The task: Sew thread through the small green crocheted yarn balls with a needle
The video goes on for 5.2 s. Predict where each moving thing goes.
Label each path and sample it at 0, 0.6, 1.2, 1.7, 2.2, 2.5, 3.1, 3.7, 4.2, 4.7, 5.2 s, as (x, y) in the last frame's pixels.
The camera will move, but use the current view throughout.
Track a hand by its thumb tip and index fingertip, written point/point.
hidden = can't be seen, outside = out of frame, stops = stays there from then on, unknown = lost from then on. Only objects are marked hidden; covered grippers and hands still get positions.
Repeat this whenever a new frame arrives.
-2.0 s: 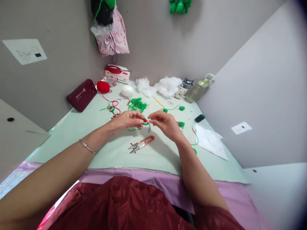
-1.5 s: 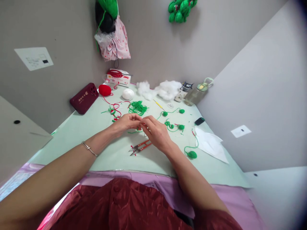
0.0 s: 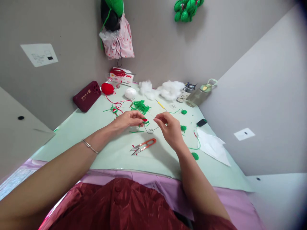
crocheted watermelon slice: (145, 121) (143, 117) (144, 119) (146, 120) (146, 121) (147, 121) (145, 119) (141, 112) (144, 117) (142, 117) (140, 117)
sewing needle with dark thread: (153, 116) (139, 131) (148, 120) (149, 121) (149, 122) (149, 121) (151, 118) (174, 68) (146, 117) (179, 110) (272, 91)
left hand: (145, 121)/(144, 119) (144, 117)/(140, 116) (144, 118)/(142, 117) (145, 120)/(144, 118) (146, 122)/(145, 119) (147, 120)/(145, 119) (145, 118)/(142, 118) (140, 112)/(138, 111) (144, 116)/(141, 114) (146, 122)/(141, 121) (141, 117)/(137, 115)
right hand: (154, 119)/(155, 122) (141, 131)/(142, 134) (151, 122)/(148, 124) (152, 122)/(149, 123) (150, 122)/(150, 123) (152, 121)/(148, 123) (160, 114)/(158, 116) (175, 70)/(174, 74) (147, 118)/(147, 118) (145, 119)/(145, 123) (246, 96)/(235, 104)

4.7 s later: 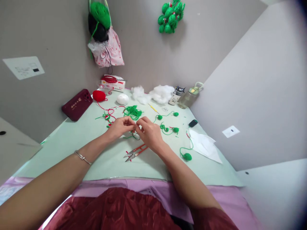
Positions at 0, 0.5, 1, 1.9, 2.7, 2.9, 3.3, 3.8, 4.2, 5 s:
crocheted watermelon slice: (133, 122) (132, 122) (133, 122) (135, 122) (135, 122) (135, 122) (135, 121) hidden hidden (89, 123)
sewing needle with dark thread: (166, 114) (236, 96) (151, 115) (151, 115) (151, 115) (151, 115) (151, 115) (151, 115) (149, 112) (139, 118)
orange thread snips: (137, 151) (137, 151) (134, 152) (142, 124) (141, 123) (141, 123) (146, 136) (146, 155) stops
left hand: (138, 128)/(133, 126) (133, 122)/(129, 121) (133, 121)/(129, 119) (135, 122)/(131, 120) (136, 123)/(132, 120) (136, 123)/(131, 120) (135, 122)/(131, 119) (104, 119)/(105, 120) (103, 116)/(104, 116) (134, 135)/(136, 137)
right hand: (137, 124)/(137, 128) (220, 100)/(213, 107) (138, 154)/(134, 150) (145, 128)/(142, 123) (145, 128)/(141, 124) (146, 127)/(141, 125) (147, 139)/(143, 135) (152, 112)/(152, 113) (149, 110)/(151, 108) (146, 120)/(145, 120)

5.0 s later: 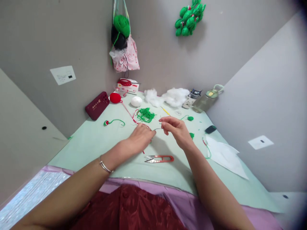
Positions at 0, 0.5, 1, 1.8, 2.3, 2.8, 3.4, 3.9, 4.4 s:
crocheted watermelon slice with yarn tail: (125, 121) (127, 124) (137, 125) (155, 126) (157, 129) (158, 129) (157, 129) (156, 130) (158, 138)
sewing needle with dark thread: (160, 122) (163, 125) (162, 126) (161, 129) (161, 131) (162, 132) (162, 131) (159, 129) (174, 133)
left hand: (147, 138)/(150, 140) (126, 125)/(127, 123) unknown
right hand: (162, 124)/(160, 123) (163, 124)/(162, 126) (160, 125)/(161, 127) (157, 131)/(153, 129) (157, 132)/(154, 132) (157, 131)/(156, 131) (158, 131)/(156, 129) (155, 129)/(154, 128) (167, 124)/(167, 126)

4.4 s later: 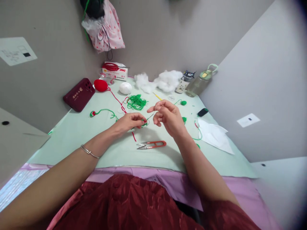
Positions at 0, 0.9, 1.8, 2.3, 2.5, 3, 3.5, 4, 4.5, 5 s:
crocheted watermelon slice with yarn tail: (144, 123) (145, 124) (145, 123) (144, 122) (143, 118) (143, 118) (143, 116) (141, 114) (141, 114) (144, 117)
sewing needle with dark thread: (154, 112) (207, 89) (224, 90) (225, 87) (189, 93) (144, 116) (145, 115) (146, 116) (146, 118) (149, 114)
left hand: (147, 123)/(146, 122) (146, 123)/(143, 122) (146, 123)/(143, 123) (146, 122)/(143, 121) (145, 117)/(141, 117) (146, 116)/(141, 118) (146, 117)/(143, 112) (143, 114)/(138, 113) (143, 116)/(138, 114) (145, 119)/(143, 117)
right hand: (156, 108)/(157, 110) (207, 90)/(204, 93) (221, 93)/(220, 93) (219, 92)/(218, 93) (190, 93)/(190, 94) (144, 117)/(144, 118) (145, 115)/(146, 117) (149, 119)/(143, 110) (149, 122)/(143, 111) (150, 110)/(148, 112)

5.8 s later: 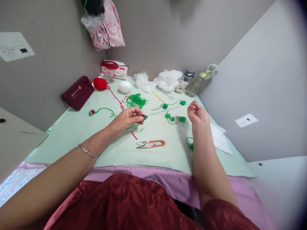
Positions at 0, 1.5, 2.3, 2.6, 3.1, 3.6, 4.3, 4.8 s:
sewing needle with dark thread: (194, 104) (148, 113) (149, 114) (149, 115) (149, 114) (148, 114) (147, 113) (242, 89)
left hand: (146, 118)/(143, 116) (143, 111)/(139, 112) (143, 112)/(140, 114) (144, 113)/(142, 114) (145, 114)/(144, 115) (145, 114)/(141, 114) (147, 117)/(142, 117) (142, 114)/(138, 113)
right hand: (193, 95)/(198, 105) (152, 112)/(150, 111) (153, 113)/(150, 112) (151, 113)/(151, 111) (150, 112)/(152, 114) (145, 116)/(143, 117) (149, 111)/(149, 115) (243, 89)/(227, 98)

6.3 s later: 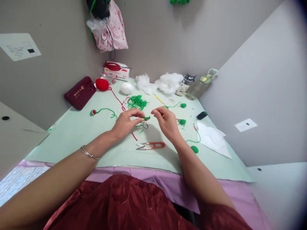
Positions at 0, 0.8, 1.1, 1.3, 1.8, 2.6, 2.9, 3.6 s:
crocheted watermelon slice with yarn tail: (146, 118) (148, 123) (149, 124) (148, 122) (146, 116) stops
sewing needle with dark thread: (151, 114) (177, 106) (191, 104) (183, 101) (148, 116) stops
left hand: (146, 120)/(144, 118) (148, 123)/(146, 122) (149, 124)/(146, 122) (148, 122)/(145, 120) (145, 112)/(144, 117) (144, 114)/(139, 116) (144, 114)/(139, 116) (146, 117)/(141, 117)
right hand: (152, 113)/(150, 117) (179, 103)/(184, 103) (194, 99)/(191, 100) (182, 100)/(183, 102) (148, 119)/(147, 119) (153, 114)/(151, 117) (153, 115)/(151, 119) (150, 116)/(151, 118)

